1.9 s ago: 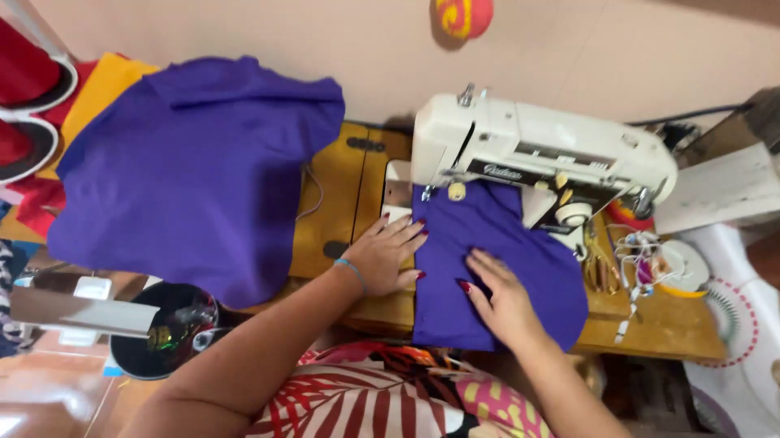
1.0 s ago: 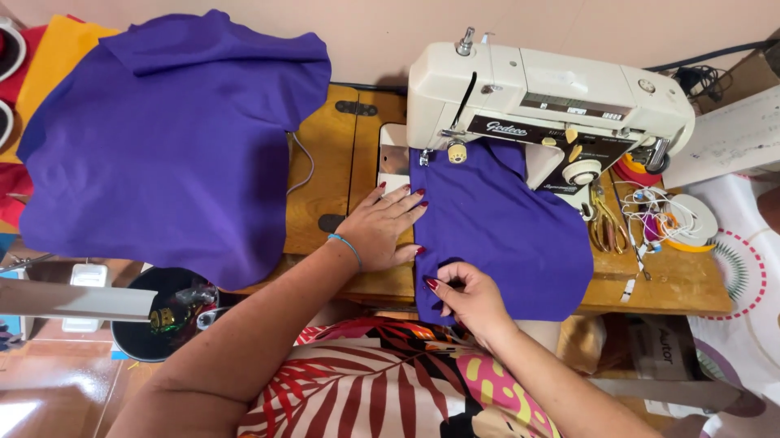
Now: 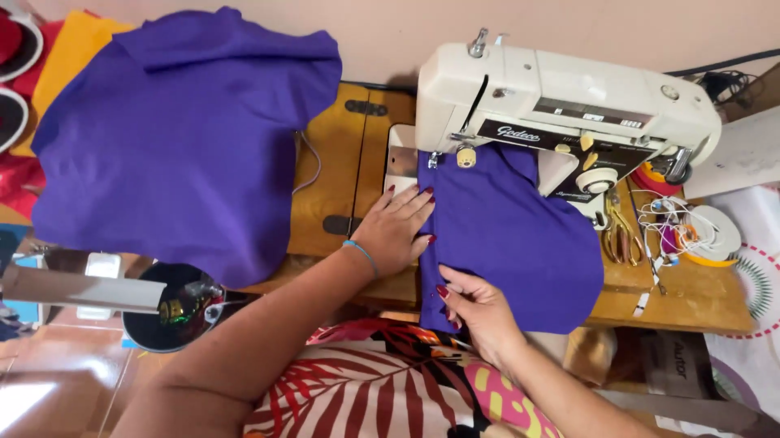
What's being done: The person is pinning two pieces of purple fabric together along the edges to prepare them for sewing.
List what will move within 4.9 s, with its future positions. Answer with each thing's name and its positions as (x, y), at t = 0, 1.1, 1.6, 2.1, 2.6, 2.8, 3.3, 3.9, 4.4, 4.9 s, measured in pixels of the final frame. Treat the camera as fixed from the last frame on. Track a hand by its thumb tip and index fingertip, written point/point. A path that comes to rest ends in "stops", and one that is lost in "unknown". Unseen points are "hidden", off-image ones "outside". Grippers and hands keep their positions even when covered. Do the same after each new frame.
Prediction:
small purple fabric piece: (506, 243) (502, 248) (490, 244) (487, 242) (487, 236) (485, 234) (484, 226) (482, 215) (479, 204) (479, 199)
left hand: (431, 240)/(433, 202) (437, 256)/(432, 204) (428, 256)/(427, 204) (427, 245)/(427, 196) (427, 233)/(429, 185) (427, 227)/(429, 181) (428, 217)/(423, 164) (432, 202)/(423, 156) (436, 190)/(422, 151) (438, 179)/(427, 141)
right hand: (441, 293)/(441, 267) (445, 295)/(438, 283) (470, 241)/(474, 215) (467, 232)/(474, 205) (467, 221)/(475, 196) (467, 218)/(475, 194) (467, 210)/(476, 186) (469, 197)/(476, 174) (473, 184)/(478, 162) (473, 176)/(478, 161)

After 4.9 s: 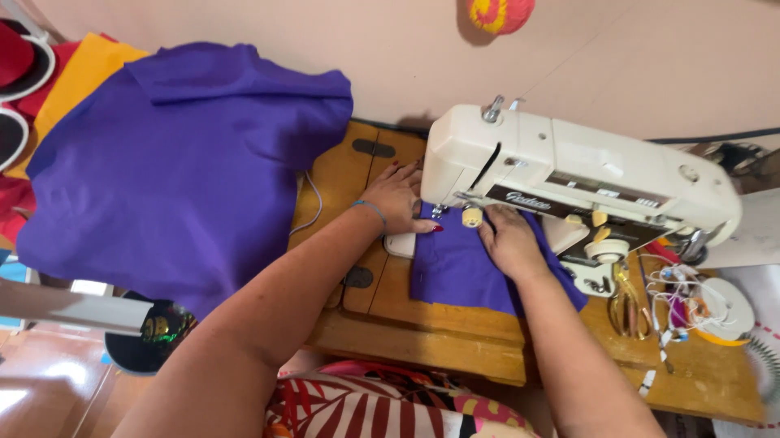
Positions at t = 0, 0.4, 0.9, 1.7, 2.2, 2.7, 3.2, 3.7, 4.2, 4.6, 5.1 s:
small purple fabric piece: (483, 252) (485, 254) (496, 253) (500, 258) (498, 263) (501, 260) (501, 258) (505, 263) (500, 263) stops
left hand: (442, 231)/(433, 189) (443, 228)/(435, 183) (420, 256)/(422, 221) (418, 288)/(422, 284) (419, 282)/(417, 291) (419, 280)/(422, 269) (417, 285)/(422, 286) (417, 287)/(422, 289) (419, 291)/(420, 266) (421, 279)/(420, 270) (415, 284)/(411, 287)
right hand: (479, 226)/(484, 210) (481, 225)/(483, 206) (467, 243)/(459, 236) (450, 284)/(438, 261) (444, 291)/(434, 267) (447, 287)/(439, 262) (448, 283)/(438, 263) (430, 272)/(415, 273) (427, 272)/(422, 272) (426, 272)/(425, 273) (443, 308)/(433, 281)

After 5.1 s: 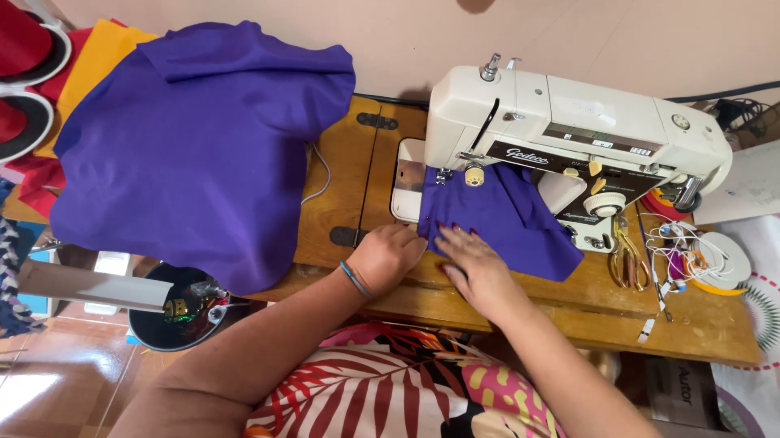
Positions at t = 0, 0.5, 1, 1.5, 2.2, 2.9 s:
left hand: (420, 246)/(416, 249) (431, 249)/(433, 251) (424, 254)/(426, 255) (423, 248)/(428, 248) (434, 225)/(445, 199) (438, 248)/(441, 207)
right hand: (447, 266)/(437, 241) (449, 280)/(447, 259) (445, 253)/(435, 244) (436, 245)/(435, 245) (438, 248)/(436, 248) (444, 259)/(442, 254)

